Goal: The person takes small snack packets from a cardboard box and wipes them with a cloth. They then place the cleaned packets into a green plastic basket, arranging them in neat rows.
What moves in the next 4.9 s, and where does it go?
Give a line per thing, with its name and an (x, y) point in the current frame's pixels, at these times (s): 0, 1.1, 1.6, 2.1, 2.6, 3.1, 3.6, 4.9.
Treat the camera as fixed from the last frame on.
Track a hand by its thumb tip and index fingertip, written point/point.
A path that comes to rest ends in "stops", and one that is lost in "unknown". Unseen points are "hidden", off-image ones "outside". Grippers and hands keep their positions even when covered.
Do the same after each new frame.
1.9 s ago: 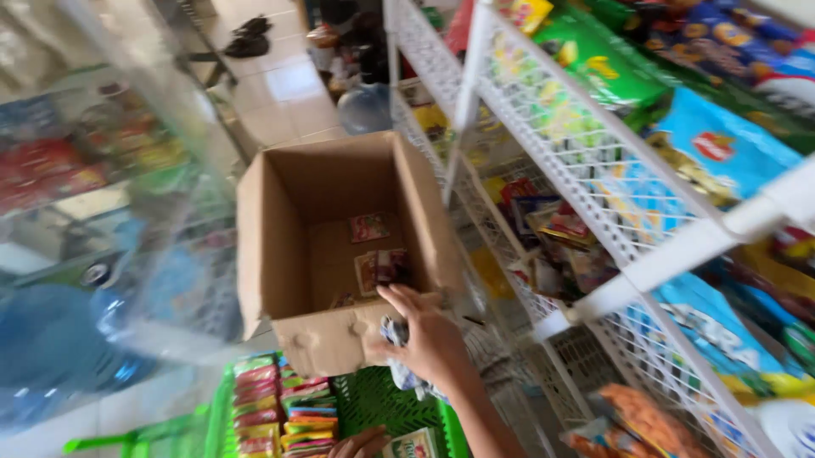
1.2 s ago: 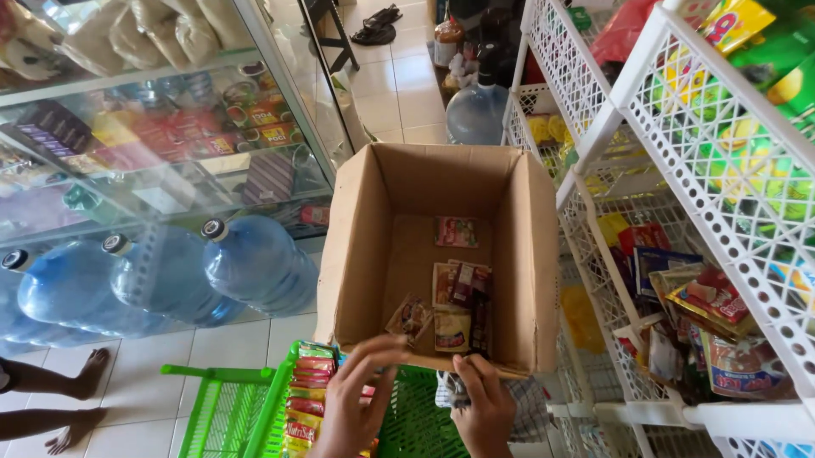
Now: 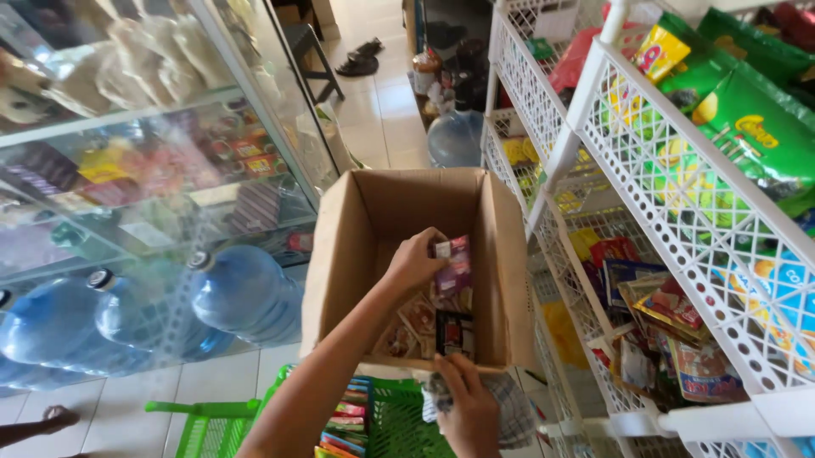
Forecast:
open cardboard box: (418, 270) (393, 281) stops
checkered cloth: (497, 405) outside outside outside outside outside outside outside
purple NutriSari packet strip: (452, 265) outside outside outside outside outside outside outside
left hand: (449, 264)/(439, 248) (373, 445)/(419, 425) (361, 452)/(406, 422) (335, 440)/(376, 407) outside/(405, 441) outside outside/(417, 453) (360, 451)/(409, 438)
right hand: (442, 399)/(441, 352) outside/(398, 450) outside outside outside outside outside outside

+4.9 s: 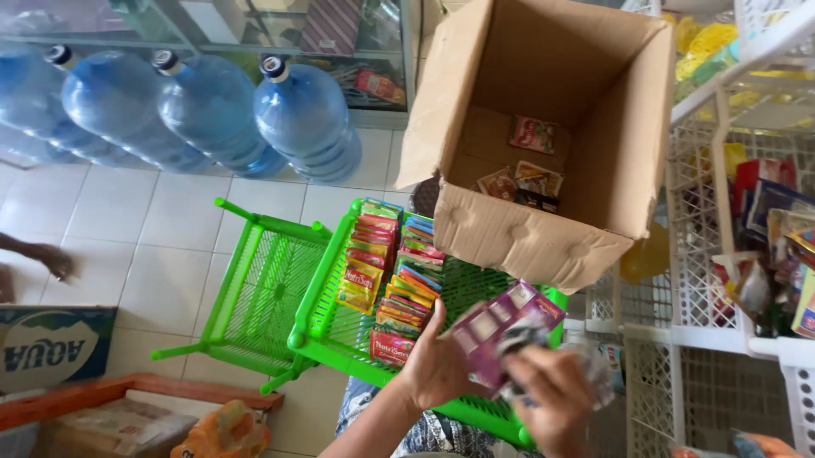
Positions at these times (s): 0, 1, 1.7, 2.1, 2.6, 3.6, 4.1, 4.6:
open cardboard box: (545, 134) (545, 134) (545, 134) (545, 134) (545, 134) (545, 134) (537, 134) (536, 155)
checkered cloth: (541, 356) (528, 356) (495, 377) (500, 367) (519, 372) (552, 351) (585, 283) (553, 318)
purple NutriSari packet strip: (503, 331) (490, 362) (448, 361) (352, 289) (367, 291) (358, 290) (344, 296) (334, 300)
left hand: (442, 304)/(486, 306) (472, 338)/(498, 347) (440, 341)/(456, 319) (340, 298)/(339, 277) (358, 300)/(356, 264) (365, 311)/(345, 274) (355, 295)/(337, 260) (417, 257)/(397, 217)
right hand: (506, 374)/(512, 358) (490, 346)/(502, 336) (471, 394)/(470, 369) (477, 383)/(477, 355) (497, 383)/(501, 354) (528, 339)/(543, 315) (559, 259)/(572, 238) (548, 299)/(553, 288)

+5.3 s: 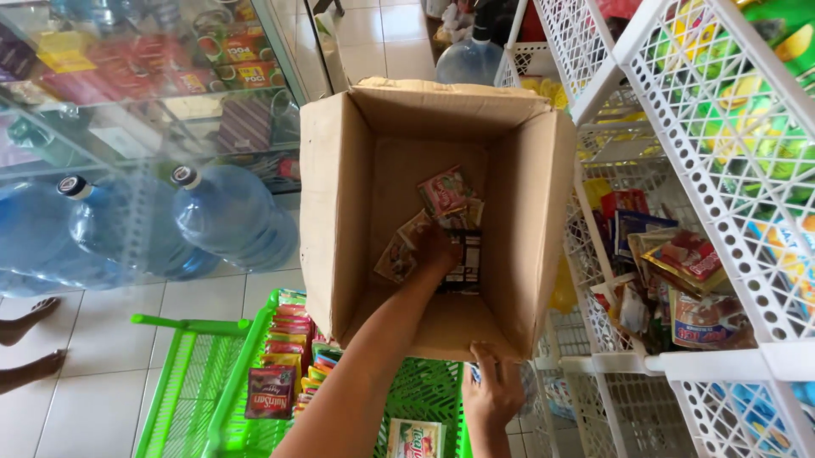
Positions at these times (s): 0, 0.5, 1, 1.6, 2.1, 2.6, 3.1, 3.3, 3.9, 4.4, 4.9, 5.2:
open cardboard box: (436, 219) (434, 221) (432, 221) (432, 223) (434, 224) (434, 222) (436, 218) (431, 211) (432, 210) (435, 212) (443, 211) (424, 205)
pink drink packet: (444, 192) (460, 189) (470, 211) (469, 210) (470, 231) (468, 222) (482, 196) (450, 341) (443, 387) (433, 358) stops
black Chocolatos packet strip: (462, 261) (462, 261) (462, 261) (455, 261) (458, 268) (454, 264) (455, 266) (417, 419) (419, 432) (418, 404) (415, 395) (415, 395)
brown Pop Ice packet: (395, 262) (395, 262) (395, 262) (395, 262) (395, 262) (395, 262) (395, 262) (395, 262) (395, 262) (395, 262) (395, 262) (414, 244)
left hand: (459, 251)/(436, 227) (463, 232)/(462, 186) (457, 252)/(447, 197) (452, 248)/(449, 197) (454, 263)/(447, 220) (459, 254)/(456, 213) (456, 249)/(455, 184) (412, 403)/(410, 317) (418, 443)/(409, 379) outside/(439, 408) (451, 209)/(448, 196) (462, 199)/(456, 191)
right hand: (470, 357)/(476, 342) (466, 362)/(471, 345) (462, 358)/(470, 343) (460, 360)/(468, 342) (460, 359)/(468, 343) (460, 359)/(468, 341) (465, 357)/(475, 337) (473, 354)/(476, 334) (480, 352)/(486, 327) (481, 358)/(487, 337) (480, 353)/(487, 332) (467, 344)/(473, 326)

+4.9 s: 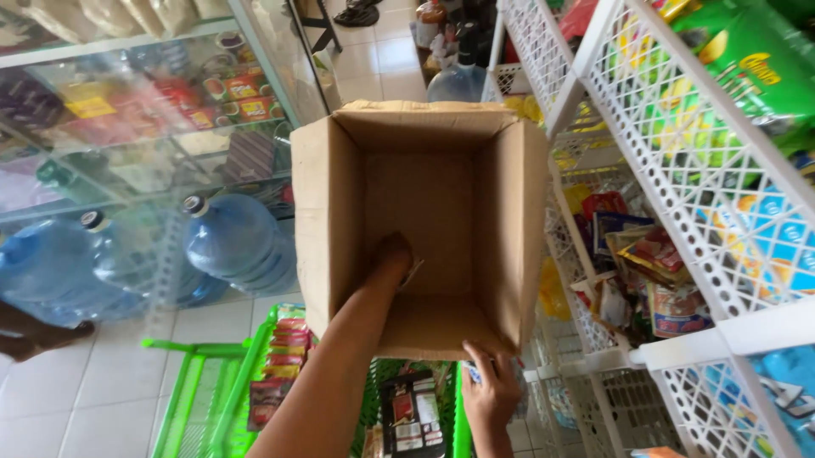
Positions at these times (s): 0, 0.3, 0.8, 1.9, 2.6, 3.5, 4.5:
open cardboard box: (420, 229) (403, 224) (405, 216) (365, 244) stops
checkered cloth: (490, 379) (481, 371) (503, 369) (384, 436) (439, 441) outside outside
brown Pop Ice packet: (411, 270) (406, 261) (430, 236) hidden (398, 448) outside (374, 435)
left hand: (435, 228)/(432, 216) (446, 219)/(440, 211) (435, 215)/(427, 215) (408, 419)/(433, 416) (397, 420)/(426, 410) (386, 428)/(434, 417) outside/(396, 407)
right hand: (465, 363)/(469, 342) (452, 355)/(456, 336) (458, 338)/(465, 320) outside/(372, 441) (432, 415)/(445, 415) outside/(475, 432) outside

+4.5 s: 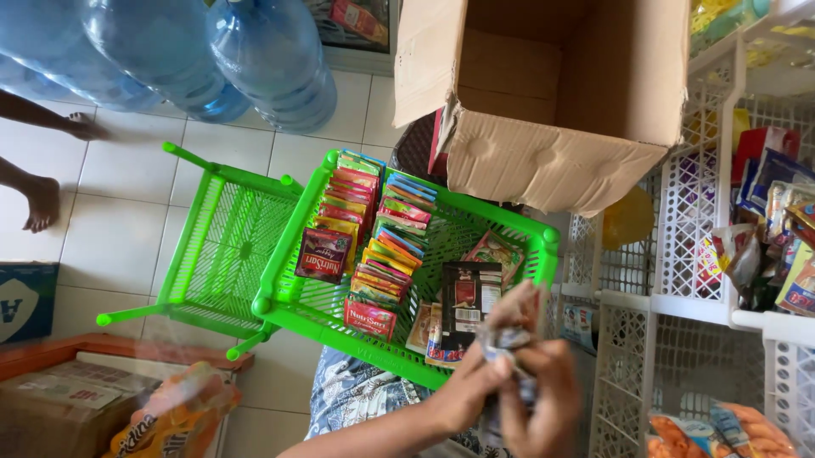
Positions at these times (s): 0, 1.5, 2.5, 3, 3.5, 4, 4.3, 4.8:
checkered cloth: (507, 375) (604, 381) (526, 340) (545, 350) (497, 358) (487, 386) (492, 403) (485, 398)
black Chocolatos packet strip: (470, 303) (470, 303) (463, 324) (468, 332) (454, 357) (458, 383) stops
brown Pop Ice packet: (513, 318) (606, 332) hidden hidden hidden hidden hidden hidden
left hand: (495, 362)/(522, 292) (484, 326)/(487, 289) (459, 320)/(455, 312) (460, 318)/(467, 310) (449, 355)/(446, 344) (453, 384)/(437, 373) (452, 382)/(433, 375) (454, 377)/(429, 373)
right hand: (501, 367)/(517, 358) (612, 338)/(620, 336) (497, 350)/(506, 305) (526, 315)/(537, 293) (460, 363)/(468, 334) (461, 363)/(464, 357) (456, 359)/(457, 362) (456, 351)/(457, 361)

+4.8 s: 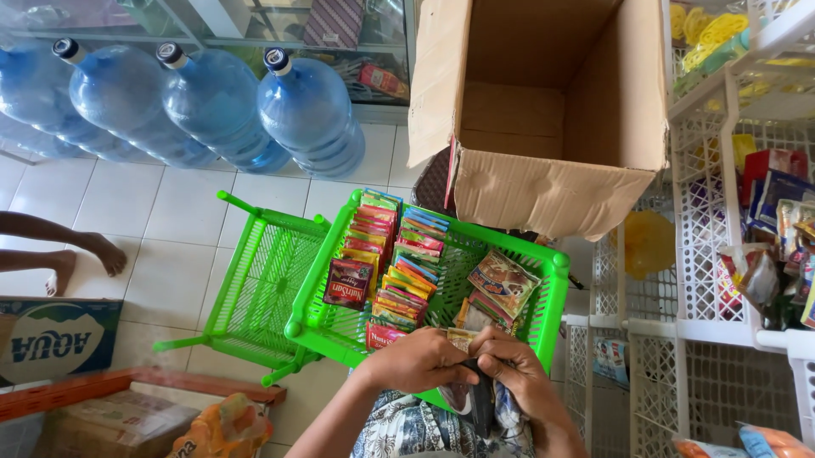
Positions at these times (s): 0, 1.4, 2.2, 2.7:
black Chocolatos packet strip: (476, 397) (446, 401) (442, 369) (447, 385)
left hand: (475, 384)/(451, 382) (466, 365)/(460, 366) (427, 298)/(415, 317) (426, 288)/(424, 306)
right hand: (477, 360)/(479, 372) (469, 392)/(493, 380) (476, 370)/(479, 363) (479, 389)/(485, 376)

